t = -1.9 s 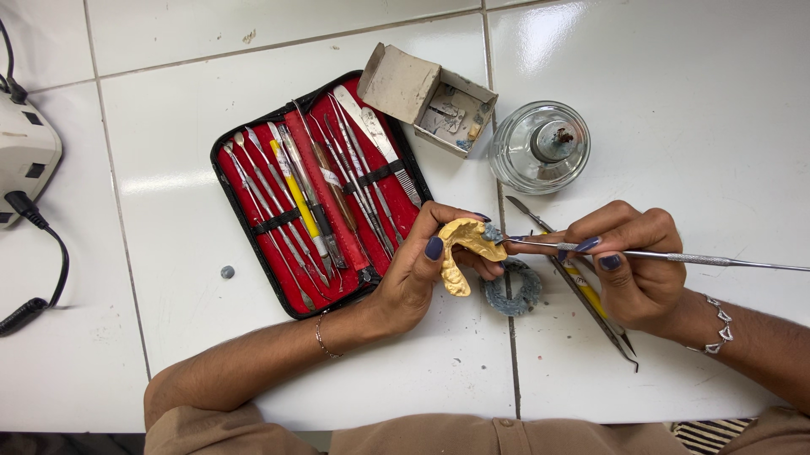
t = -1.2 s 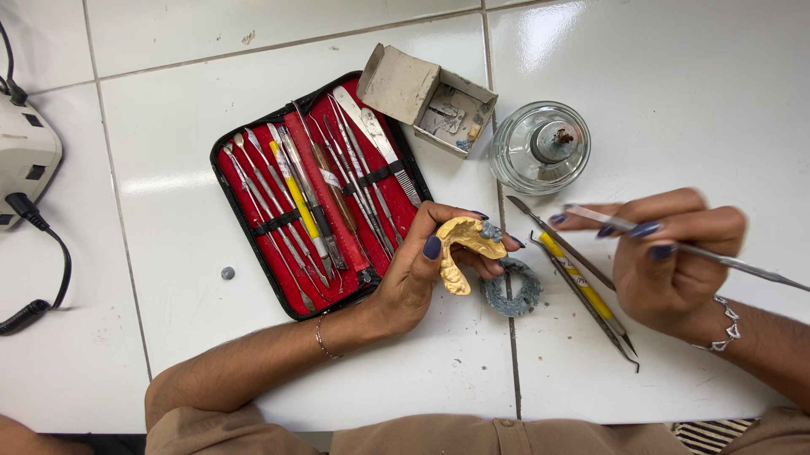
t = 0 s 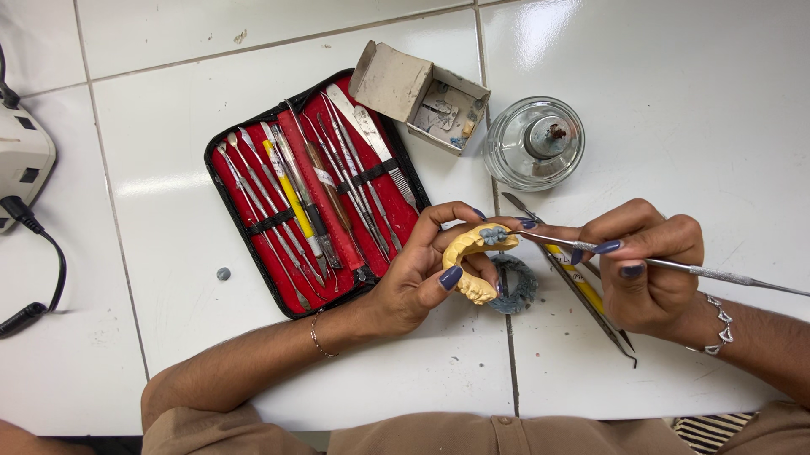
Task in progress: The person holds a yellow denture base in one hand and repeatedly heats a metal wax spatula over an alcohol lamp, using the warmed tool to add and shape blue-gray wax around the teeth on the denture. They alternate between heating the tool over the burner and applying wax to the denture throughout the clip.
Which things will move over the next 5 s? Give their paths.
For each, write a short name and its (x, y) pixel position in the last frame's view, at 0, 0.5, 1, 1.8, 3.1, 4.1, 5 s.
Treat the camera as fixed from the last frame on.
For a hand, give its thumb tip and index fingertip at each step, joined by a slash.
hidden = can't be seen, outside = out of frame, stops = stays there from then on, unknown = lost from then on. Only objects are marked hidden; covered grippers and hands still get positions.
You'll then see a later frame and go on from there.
yellow denture base: (468, 253) (468, 252) (469, 254) (469, 254) (471, 254) (483, 257) (485, 296)
metal wax spatula: (663, 263) (660, 266) (659, 265) (661, 262) (665, 259) (676, 221) (675, 213)
blue-gray wax ring: (509, 284) (509, 284) (509, 284) (509, 284) (509, 284) (509, 284) (509, 251)
left hand: (456, 271)/(475, 218) (450, 275)/(477, 220) (452, 278)/(479, 223) (449, 281)/(478, 222) (453, 281)/(477, 225) (485, 300)/(473, 234) (488, 346)/(484, 256)
right hand: (619, 260)/(614, 242) (608, 263)/(606, 243) (612, 263)/(609, 245) (616, 261)/(615, 243) (636, 258)/(625, 240) (639, 208)/(642, 190) (638, 192)/(641, 183)

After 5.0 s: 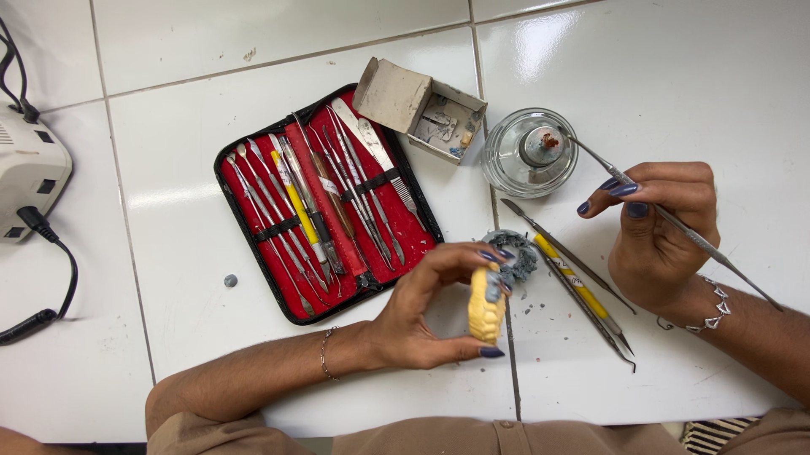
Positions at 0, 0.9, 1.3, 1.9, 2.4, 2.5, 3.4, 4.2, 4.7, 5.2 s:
yellow denture base: (486, 302) (469, 255) (462, 251) (487, 272) (494, 282) (495, 282) (497, 289) stops
metal wax spatula: (671, 219) (664, 224) (673, 254) (657, 283) (657, 297) (657, 292) (657, 289) (657, 283) (661, 286) (683, 268)
left hand: (490, 351)/(485, 263) (474, 301)/(458, 218) (472, 299)/(450, 218) (483, 316)/(479, 234) (488, 326)/(495, 245) (488, 329)/(496, 246) (487, 332)/(497, 254) stops
right hand: (634, 199)/(636, 190) (626, 206)/(633, 192) (645, 247)/(629, 237) (610, 297)/(603, 278) (615, 312)/(613, 286) (615, 304)/(613, 280) (614, 295)/(610, 277) (612, 289)/(610, 272) (618, 291)/(613, 274) (651, 257)/(653, 242)

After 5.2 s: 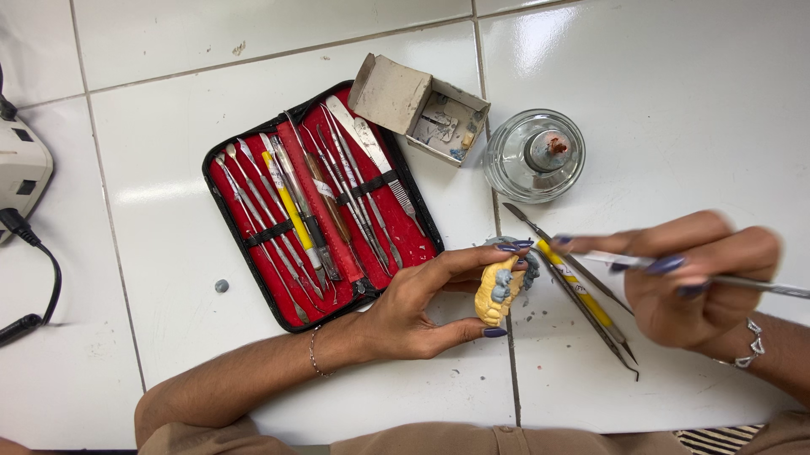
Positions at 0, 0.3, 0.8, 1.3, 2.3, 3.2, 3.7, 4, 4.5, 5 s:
yellow denture base: (497, 291) (494, 284) (488, 284) (499, 298) (505, 305) (490, 294) (490, 298) (490, 296) (491, 309) (492, 311)
metal wax spatula: (690, 276) (690, 211) (670, 256) (666, 296) (671, 309) (690, 188) (691, 192) (690, 185) (666, 299) (666, 311)
left hand: (486, 333)/(496, 256) (484, 326)/(491, 249) (482, 330)/(489, 248) (485, 339)/(504, 266) (492, 347)/(511, 270) (485, 348)/(490, 253) (485, 354)/(493, 256) (482, 353)/(493, 254) (476, 360)/(499, 269) (472, 359)/(503, 274)
right hand: (657, 263)/(659, 248) (662, 206)/(679, 187) (626, 253)/(628, 239) (631, 302)/(643, 286) (625, 314)/(638, 295) (682, 188)/(688, 164) (663, 183)/(680, 163) (672, 190)/(683, 167) (643, 316)/(639, 283) (643, 321)/(642, 293)

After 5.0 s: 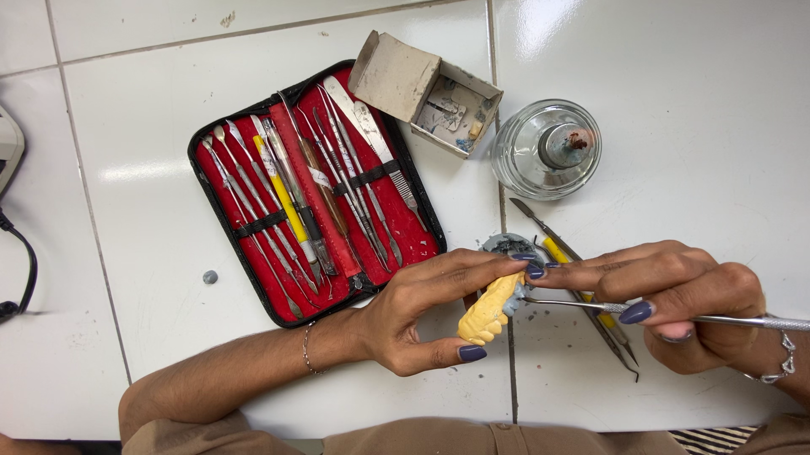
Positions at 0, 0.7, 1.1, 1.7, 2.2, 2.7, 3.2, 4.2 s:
metal wax spatula: (671, 313) (671, 309) (670, 308) (670, 313) (670, 316) (669, 315) (669, 312) (674, 296)
right hand: (646, 323)/(647, 294) (643, 318)/(643, 291) (654, 314)/(651, 292) (651, 325)/(642, 294) (651, 325)/(636, 296) (642, 323)/(645, 297) (640, 322)/(647, 296) (661, 300)/(673, 276)

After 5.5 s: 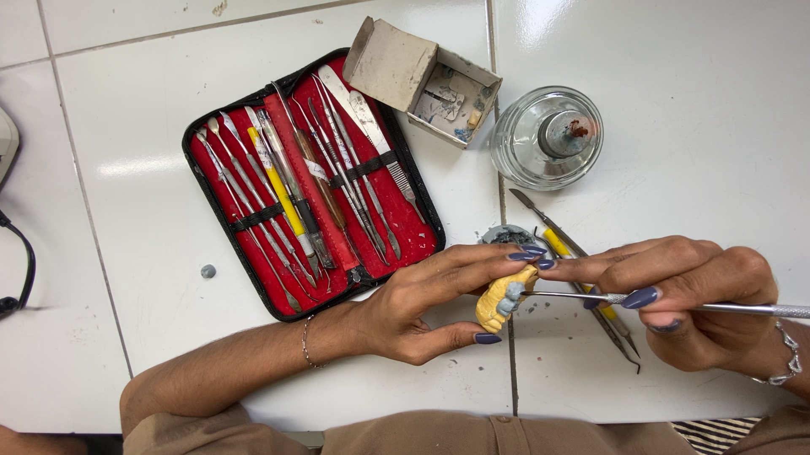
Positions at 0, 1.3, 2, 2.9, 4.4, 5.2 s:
yellow denture base: (504, 298) (503, 301) (473, 276) (444, 265) (461, 244) (468, 236)
metal wax spatula: (671, 303) (670, 309) (701, 235) (694, 239) (702, 203) (703, 225)
left hand: (483, 343)/(505, 272) (479, 344)/(507, 274) (437, 280)/(508, 239) (425, 212)/(499, 281) (429, 202)/(501, 241) (417, 225)/(480, 212)
right hand: (634, 308)/(642, 286) (631, 311)/(647, 297) (707, 256)/(707, 219) (643, 221)/(670, 195) (689, 212)/(686, 176) (662, 212)/(660, 189)

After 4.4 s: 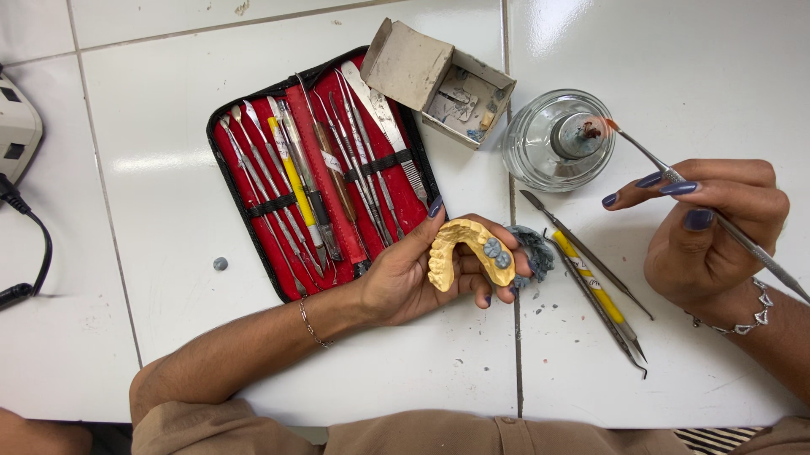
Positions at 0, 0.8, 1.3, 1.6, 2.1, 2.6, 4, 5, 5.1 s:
yellow denture base: (468, 245) (476, 238) (484, 225) (475, 230) (481, 267) (487, 271) (489, 270) (484, 257) (483, 255)
metal wax spatula: (711, 210) (712, 232) (708, 229) (709, 254) (671, 311) (670, 315) (671, 315) (702, 241) (700, 237)
left hand: (438, 203)/(508, 244) (425, 225)/(489, 214) (449, 219)/(503, 186) (438, 243)/(486, 199) (460, 292)/(476, 231) (470, 292)/(478, 219) (472, 294)/(472, 229) (465, 280)/(471, 221) (464, 277)/(472, 217)
right hand: (698, 218)/(696, 183) (671, 218)/(669, 196) (672, 214)/(668, 192) (634, 221)/(637, 204) (615, 301)/(625, 275) (607, 304)/(606, 281) (608, 305)/(615, 281) (662, 217)/(682, 202) (659, 214)/(675, 198)

